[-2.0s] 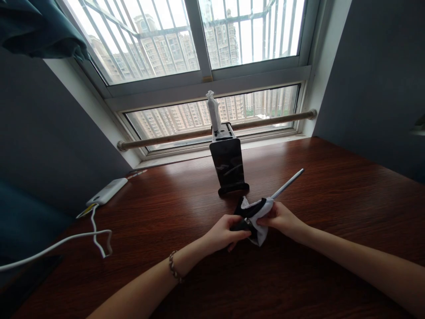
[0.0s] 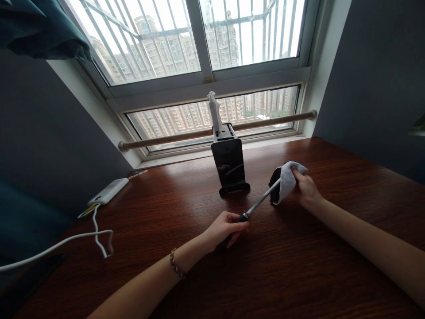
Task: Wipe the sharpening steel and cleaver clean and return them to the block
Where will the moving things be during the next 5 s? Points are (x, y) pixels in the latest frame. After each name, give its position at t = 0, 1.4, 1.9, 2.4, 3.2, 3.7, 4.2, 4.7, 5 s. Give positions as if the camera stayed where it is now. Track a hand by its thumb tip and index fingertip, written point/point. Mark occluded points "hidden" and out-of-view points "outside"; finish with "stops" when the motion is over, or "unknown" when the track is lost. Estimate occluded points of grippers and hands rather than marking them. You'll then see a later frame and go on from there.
black-handled sharpening steel: (254, 207) (261, 216) (263, 216) (265, 218) (264, 217) (264, 218) (263, 217) (256, 208) (256, 207)
black and white cloth: (284, 182) (260, 226) (261, 228) stops
left hand: (250, 224)/(248, 233) (255, 231)/(256, 239) (255, 234)/(257, 241) (255, 237)/(254, 242) (256, 236)/(250, 241) (256, 236)/(250, 240) (255, 235)/(256, 241) (253, 225)/(249, 231) (252, 226)/(250, 231)
right hand: (290, 167)/(289, 168) (259, 225)/(258, 217) (259, 225)/(258, 220) (260, 226)/(256, 221) (260, 228)/(255, 220) (260, 228)/(256, 220) (261, 226)/(258, 226) (258, 222)/(256, 218) (258, 221)/(255, 219)

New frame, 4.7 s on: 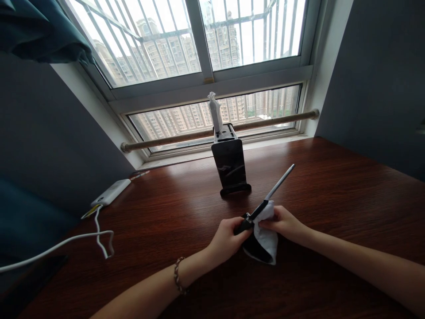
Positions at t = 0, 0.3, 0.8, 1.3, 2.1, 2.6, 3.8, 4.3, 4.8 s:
black-handled sharpening steel: (256, 211) (257, 210) (262, 214) (262, 215) (262, 215) (262, 216) (264, 216) (257, 214) (260, 217)
black and white cloth: (262, 234) (263, 235) (264, 237) (263, 238) (263, 238) (263, 238) (264, 241) (263, 217) (259, 229)
right hand: (259, 226)/(256, 222) (259, 224)/(256, 223) (261, 224)/(260, 226) (261, 224)/(257, 224) (261, 223)/(261, 226) (261, 223)/(261, 226) (260, 226)/(258, 227) (265, 203)/(263, 202) (257, 225)/(255, 218)

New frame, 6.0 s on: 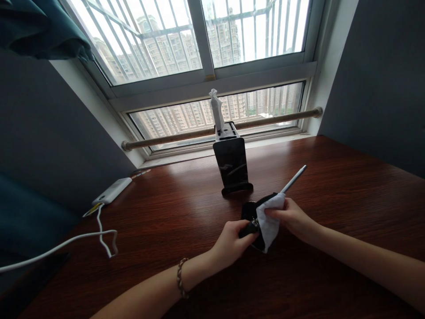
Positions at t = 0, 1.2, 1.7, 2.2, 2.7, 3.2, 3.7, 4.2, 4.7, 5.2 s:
black and white cloth: (265, 220) (281, 190) (269, 213) (266, 230) (266, 230) (266, 231) (267, 221) (271, 207) (271, 206) (284, 185)
right hand: (266, 213)/(264, 208) (287, 175)/(284, 174) (269, 204)/(265, 201) (263, 227)/(259, 217) (262, 227)/(258, 217) (262, 226)/(259, 216) (267, 208)/(263, 205) (272, 195)/(269, 192) (273, 191)/(269, 189) (288, 172)/(286, 173)

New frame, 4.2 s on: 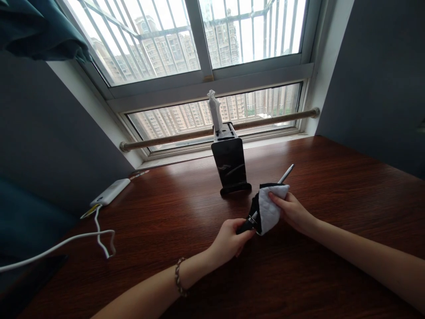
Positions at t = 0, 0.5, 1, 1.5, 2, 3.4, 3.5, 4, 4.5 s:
black-handled sharpening steel: (258, 212) (258, 212) (259, 210) (254, 202) (258, 211) (259, 218) stops
black and white cloth: (268, 206) (268, 206) (281, 185) (286, 182) (285, 185) (262, 230) (261, 230) (261, 232) (262, 238)
left hand: (257, 230)/(254, 236) (257, 230)/(253, 236) (254, 229)/(250, 234) (231, 217)/(238, 206) (250, 226)/(250, 233) (254, 233)/(251, 242) (254, 232)/(254, 242) (253, 231)/(249, 241) (254, 233)/(249, 243)
right hand: (269, 194)/(266, 191) (269, 191)/(266, 189) (285, 172)/(283, 173) (293, 171)/(290, 171) (290, 172)/(287, 174) (260, 225)/(256, 221) (260, 225)/(257, 222) (259, 228)/(253, 221) (259, 231)/(255, 220)

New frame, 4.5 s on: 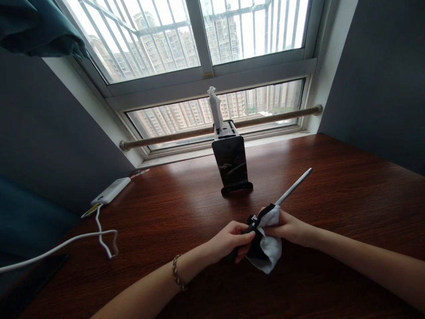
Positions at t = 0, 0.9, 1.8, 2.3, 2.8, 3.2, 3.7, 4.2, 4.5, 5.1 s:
black-handled sharpening steel: (264, 216) (265, 219) (267, 219) (264, 217) (265, 216) (267, 220) (266, 220) (263, 214) (263, 211) (262, 198)
black and white cloth: (265, 239) (269, 251) (274, 257) (272, 256) (266, 211) (261, 222) (263, 226) (269, 207) (286, 184) (286, 188)
left hand: (257, 235)/(252, 245) (257, 237)/(255, 248) (258, 239)/(256, 248) (256, 235)/(256, 247) (256, 233)/(258, 248) (257, 236)/(258, 250) (257, 236)/(258, 250) (256, 231)/(257, 246) (254, 232)/(256, 241) (223, 269)/(240, 200)
right hand: (263, 233)/(257, 221) (264, 244)/(257, 228) (263, 243)/(262, 238) (262, 238)/(259, 236) (270, 204)/(269, 201) (268, 230)/(259, 213) (270, 227)/(261, 212) (276, 198)/(272, 191) (291, 171)/(288, 169) (291, 169)/(286, 175)

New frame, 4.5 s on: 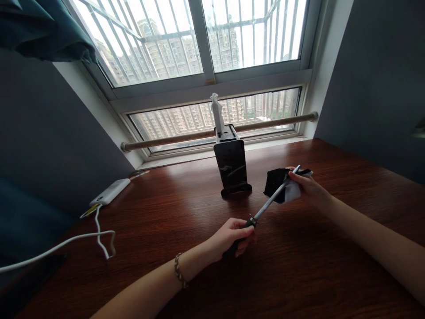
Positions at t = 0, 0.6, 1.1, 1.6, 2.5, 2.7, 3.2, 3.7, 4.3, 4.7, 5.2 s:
black-handled sharpening steel: (262, 210) (262, 195) (221, 180) (117, 106) (183, 54) (185, 53) (215, 41) (226, 96) (227, 111) stops
black and white cloth: (283, 185) (283, 189) (277, 203) (264, 227) (264, 227) (263, 227) (264, 228) (264, 228) (264, 229) stops
cleaver with white-wrapped handle: (218, 117) (218, 117) (218, 117) (218, 117) (218, 117) (218, 117) (218, 117) (218, 117) (218, 117) (218, 117) (216, 108)
left hand: (254, 229)/(256, 238) (229, 254)/(242, 197) (191, 174)/(194, 170) (20, 73)/(33, 100) (167, 31)/(157, 44) (170, 25)/(159, 42) (214, 10)/(204, 13) (231, 78)/(222, 77) (233, 109)/(224, 104) (226, 112)/(204, 78) (224, 99)/(220, 97)
right hand: (288, 173)/(286, 171) (287, 172)/(283, 177) (277, 187)/(277, 188) (261, 211)/(263, 210) (260, 212)/(261, 211) (260, 212)/(261, 212) (262, 214)/(261, 213) (259, 215)/(261, 213) (260, 216)/(261, 214) stops

